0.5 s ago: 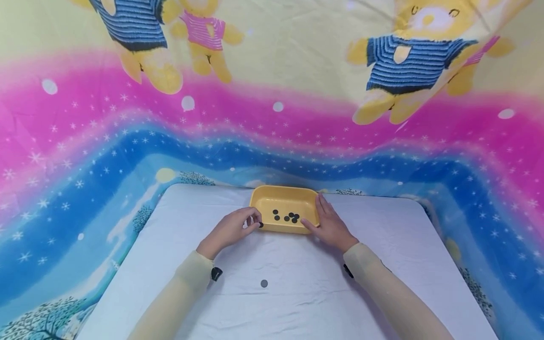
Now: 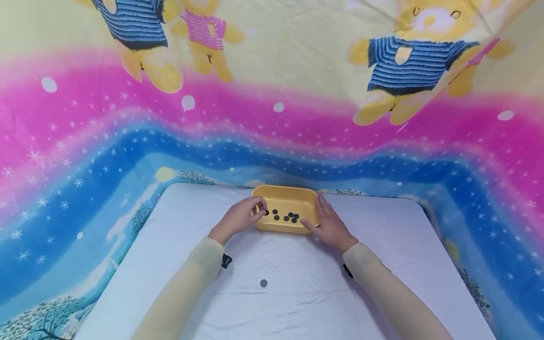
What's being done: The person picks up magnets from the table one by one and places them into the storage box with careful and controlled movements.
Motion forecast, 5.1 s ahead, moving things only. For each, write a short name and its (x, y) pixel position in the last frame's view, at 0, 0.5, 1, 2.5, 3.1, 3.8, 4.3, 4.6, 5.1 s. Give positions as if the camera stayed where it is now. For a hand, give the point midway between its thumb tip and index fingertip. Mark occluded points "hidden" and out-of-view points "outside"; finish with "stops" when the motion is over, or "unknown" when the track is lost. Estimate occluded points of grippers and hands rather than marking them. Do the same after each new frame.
left hand: (268, 213) (271, 211) (273, 210) (272, 213) (275, 211) (273, 215) (272, 234) (272, 249) (269, 268)

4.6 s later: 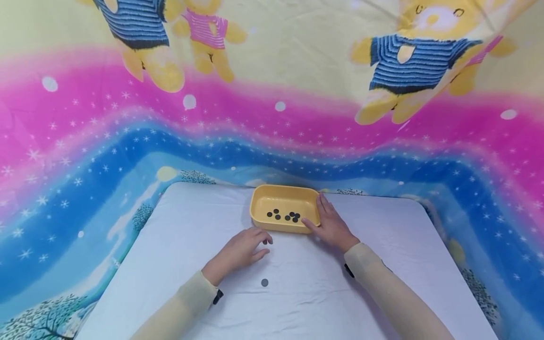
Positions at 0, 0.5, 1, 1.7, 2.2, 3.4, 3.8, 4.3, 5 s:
small round black magnet: (264, 282) (264, 282) (264, 282) (265, 283) (265, 283) (264, 257) (265, 239) (269, 221) (273, 212)
left hand: (273, 249) (270, 267) (270, 279) (268, 283) (268, 284) (265, 258) (268, 240) (273, 222) (276, 212)

